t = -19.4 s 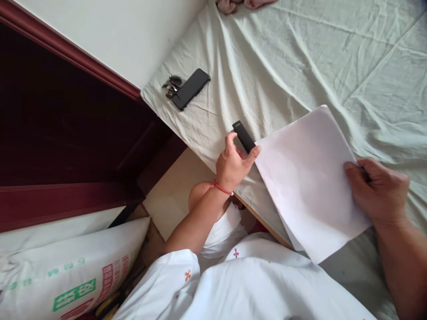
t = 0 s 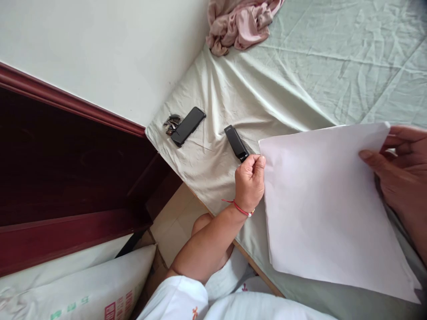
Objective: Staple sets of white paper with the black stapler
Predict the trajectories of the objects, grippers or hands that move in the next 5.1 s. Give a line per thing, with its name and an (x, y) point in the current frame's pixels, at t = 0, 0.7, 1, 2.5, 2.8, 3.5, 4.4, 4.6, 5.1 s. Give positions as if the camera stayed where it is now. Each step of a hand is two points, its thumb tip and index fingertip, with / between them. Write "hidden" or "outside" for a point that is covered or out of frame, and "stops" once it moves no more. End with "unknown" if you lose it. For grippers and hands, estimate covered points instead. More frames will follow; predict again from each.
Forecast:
stack of white paper: (330, 209) (303, 169) (312, 163) (346, 135) (330, 173) (335, 231) (322, 166) (326, 146) (314, 139)
left hand: (265, 156)/(264, 169) (229, 141)/(233, 152) (219, 143)/(225, 154) (256, 164)/(260, 154) (259, 173)/(264, 170) (268, 197)/(263, 200) (256, 155)/(266, 156) (253, 158)/(261, 148) unknown

